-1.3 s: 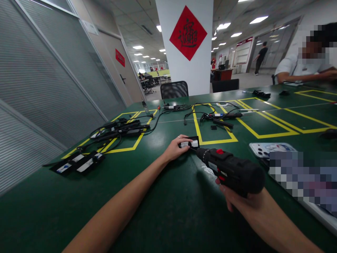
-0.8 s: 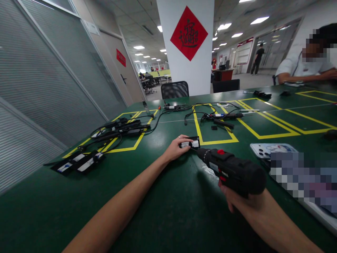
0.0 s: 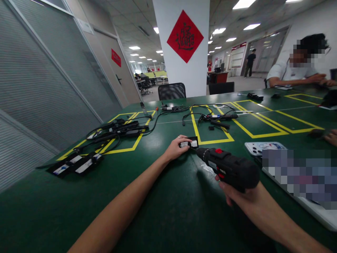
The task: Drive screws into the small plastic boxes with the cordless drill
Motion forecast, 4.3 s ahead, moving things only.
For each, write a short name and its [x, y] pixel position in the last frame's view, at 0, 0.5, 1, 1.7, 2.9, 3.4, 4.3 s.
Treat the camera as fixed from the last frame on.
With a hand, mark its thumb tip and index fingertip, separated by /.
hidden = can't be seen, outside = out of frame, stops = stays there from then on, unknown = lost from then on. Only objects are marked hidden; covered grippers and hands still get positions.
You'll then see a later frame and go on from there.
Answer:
black and red cordless drill: [226, 166] [209, 185] [204, 188] stops
small black plastic box: [191, 142] [191, 143] [189, 145] [190, 146] [186, 147] [185, 147] [180, 149]
white plastic insert: [189, 144] [189, 145] [188, 145] [192, 146] [187, 144] [189, 143] [201, 142]
left hand: [188, 147]/[192, 142] [188, 148]/[193, 143] [191, 152]/[191, 140] [190, 152]/[192, 143] [188, 149]/[189, 142] [192, 153]/[189, 144] [183, 153]/[179, 146]
right hand: [224, 182]/[221, 180] [226, 208]/[214, 173] [195, 143]/[195, 138] [195, 146]/[196, 141] [192, 148]/[192, 142] [195, 145]/[197, 141] [206, 144]/[208, 142]

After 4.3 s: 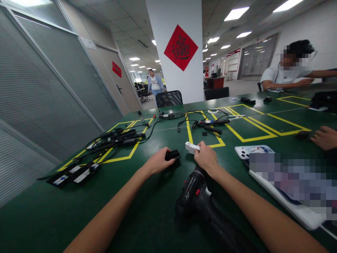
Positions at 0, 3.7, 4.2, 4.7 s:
small black plastic box: [172, 155] hidden [71, 205] [71, 205]
white plastic insert: [193, 148] hidden [66, 198] [66, 198]
right hand: [197, 150]/[199, 147] [171, 169]/[174, 169] [174, 170]/[171, 163] [177, 168]/[170, 161]

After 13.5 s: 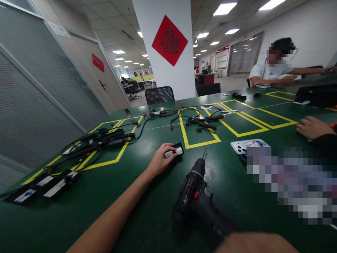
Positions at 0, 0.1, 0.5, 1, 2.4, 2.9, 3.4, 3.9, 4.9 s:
black and red cordless drill: [191, 193] [191, 193] [190, 192] [212, 172] [231, 180] [224, 187] [217, 182] [220, 177] [215, 183]
left hand: [176, 154]/[177, 151] [175, 154]/[177, 151] [175, 154]/[177, 151] [174, 154]/[175, 150] [177, 156]/[179, 151] [177, 156]/[178, 151] [177, 156]/[179, 152] [177, 155]/[179, 152] [178, 160]/[179, 152]

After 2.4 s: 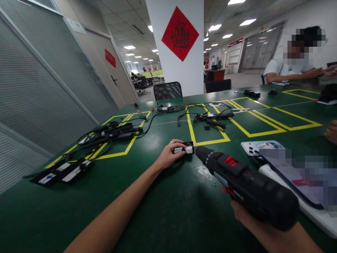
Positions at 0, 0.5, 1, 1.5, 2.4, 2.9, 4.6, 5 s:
black and red cordless drill: [245, 184] [235, 190] [228, 185] [231, 179] [225, 185] [204, 198] [215, 189] [215, 190]
right hand: [234, 200]/[226, 187] [231, 206]/[220, 165] [231, 206]/[215, 162] [220, 184]/[214, 159] [209, 182]/[204, 159] [206, 215]/[201, 170] [209, 186]/[201, 164] [213, 189]/[204, 164]

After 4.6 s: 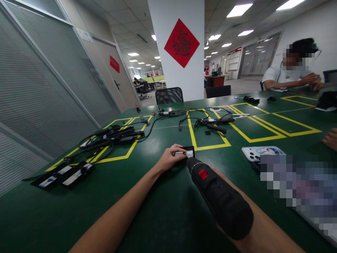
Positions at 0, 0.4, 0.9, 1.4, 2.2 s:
black and red cordless drill: [217, 194] [217, 194] [217, 195] [217, 195] [221, 188]
right hand: [211, 190]/[203, 169] [215, 193]/[206, 169] [216, 195]/[205, 168] [211, 203]/[206, 170] [218, 209]/[215, 171]

